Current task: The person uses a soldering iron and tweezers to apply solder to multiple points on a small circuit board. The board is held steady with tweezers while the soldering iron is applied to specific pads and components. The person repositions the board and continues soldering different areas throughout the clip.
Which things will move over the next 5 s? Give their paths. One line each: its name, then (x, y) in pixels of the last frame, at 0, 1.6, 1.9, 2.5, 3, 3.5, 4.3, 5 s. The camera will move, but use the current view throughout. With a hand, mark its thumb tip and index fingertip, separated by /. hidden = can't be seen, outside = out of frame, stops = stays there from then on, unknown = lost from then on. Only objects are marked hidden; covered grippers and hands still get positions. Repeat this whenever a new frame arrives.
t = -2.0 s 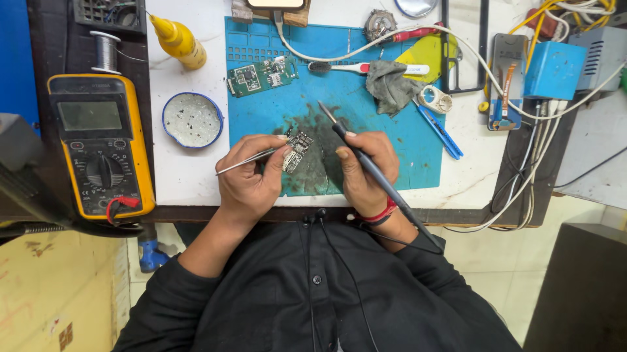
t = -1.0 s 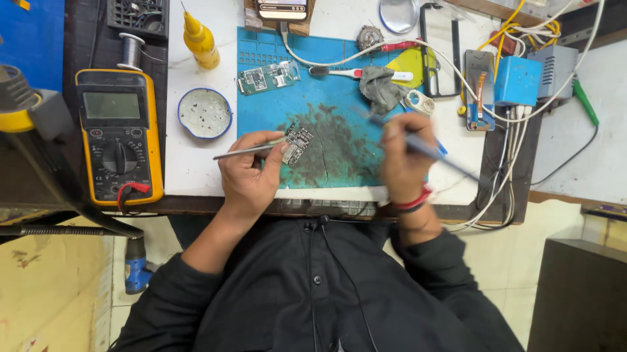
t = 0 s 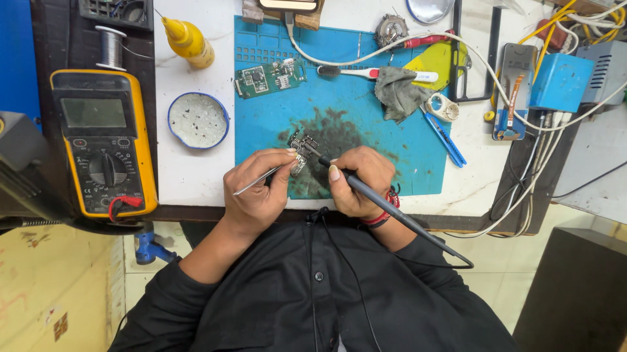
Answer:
grey soldering iron: (362, 189) (359, 190) (358, 192) (358, 194) (358, 194) (358, 193) (358, 193) (363, 203)

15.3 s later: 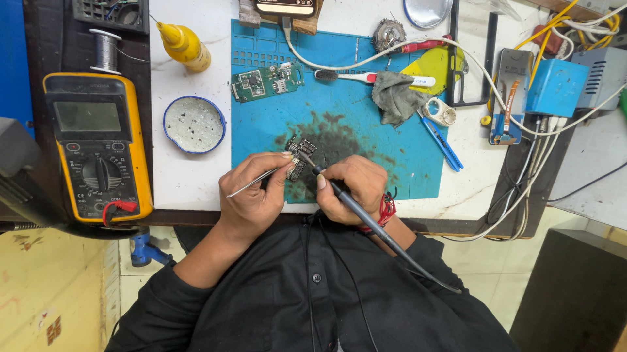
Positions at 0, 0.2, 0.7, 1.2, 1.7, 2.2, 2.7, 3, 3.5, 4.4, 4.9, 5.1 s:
grey soldering iron: (350, 200) (350, 200) (355, 199) (342, 195) (312, 194) (331, 193) (374, 204) (362, 214) (358, 210) stops
metal tweezers: (261, 177) (261, 177) (262, 174) (236, 182) (217, 189) (232, 206) (249, 182) (260, 181) stops
small black circuit board: (298, 157) (298, 157) (298, 156) (296, 166) (298, 174) (306, 169) (308, 158) (308, 151) stops
left hand: (289, 164)/(285, 159) (289, 164)/(285, 158) (289, 164)/(285, 157) (271, 169)/(262, 162) (247, 177)/(242, 170) (261, 191)/(253, 181) (284, 174)/(281, 165) (290, 172)/(286, 163) stops
right hand: (321, 177)/(325, 175) (321, 177)/(326, 176) (325, 174)/(329, 168) (305, 177)/(321, 158) (288, 193)/(302, 155) (329, 181)/(321, 159) (337, 186)/(343, 166) (332, 189)/(336, 188) (328, 186)/(333, 185) stops

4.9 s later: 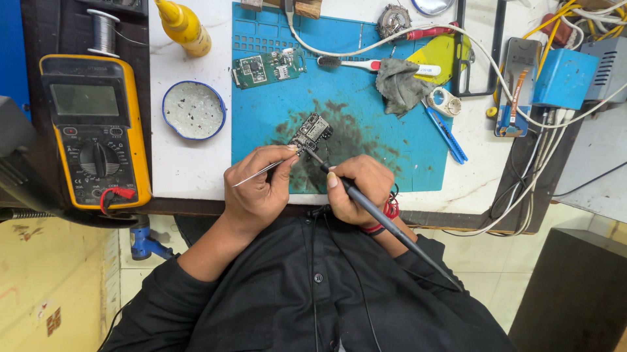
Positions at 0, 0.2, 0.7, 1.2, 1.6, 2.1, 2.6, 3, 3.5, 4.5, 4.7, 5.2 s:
grey soldering iron: (362, 199) (362, 200) (362, 200) (362, 199) (362, 200) (363, 201) (360, 201) (366, 196) (340, 178) (363, 194) stops
right hand: (331, 173)/(337, 172) (332, 172)/(337, 173) (332, 171)/(336, 171) (331, 172)/(337, 171) (331, 173)/(337, 172) (333, 174)/(338, 175) (331, 174)/(335, 174) (336, 171)/(340, 165) (321, 160)/(328, 136) (324, 171)/(332, 166) stops

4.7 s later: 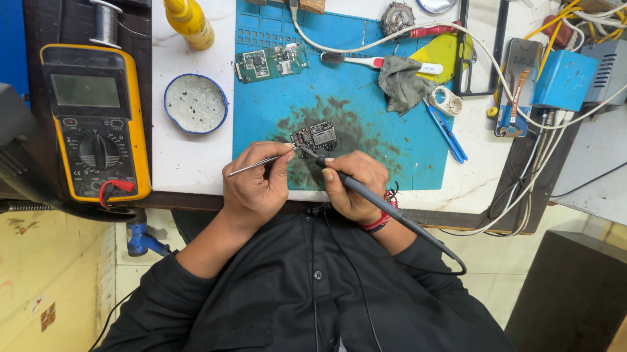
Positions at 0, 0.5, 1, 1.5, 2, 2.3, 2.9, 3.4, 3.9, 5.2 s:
grey soldering iron: (362, 190) (364, 193) (359, 193) (360, 193) (361, 195) (361, 196) (359, 199) (370, 193) (341, 183) (376, 194)
metal tweezers: (263, 162) (264, 162) (262, 162) (261, 163) (262, 163) (262, 164) (262, 164) (261, 169) (251, 193) (273, 170)
small black circuit board: (315, 138) (315, 138) (314, 139) (314, 138) (314, 140) (314, 140) (314, 141) (315, 150) (317, 157) (307, 149)
left hand: (291, 151)/(284, 148) (291, 152)/(284, 149) (291, 152)/(284, 149) (291, 152)/(283, 149) (291, 152)/(284, 150) (291, 153)/(284, 150) (291, 152)/(284, 149) (291, 160)/(285, 155) (281, 180)/(274, 171) (305, 161)/(299, 157)
right hand: (325, 166)/(332, 163) (326, 169)/(332, 166) (325, 169)/(331, 166) (324, 171)/(331, 166) (324, 171)/(331, 167) (323, 172)/(330, 168) (322, 173)/(329, 167) (346, 167)/(351, 156) (332, 174)/(337, 145) (350, 171)/(353, 167)

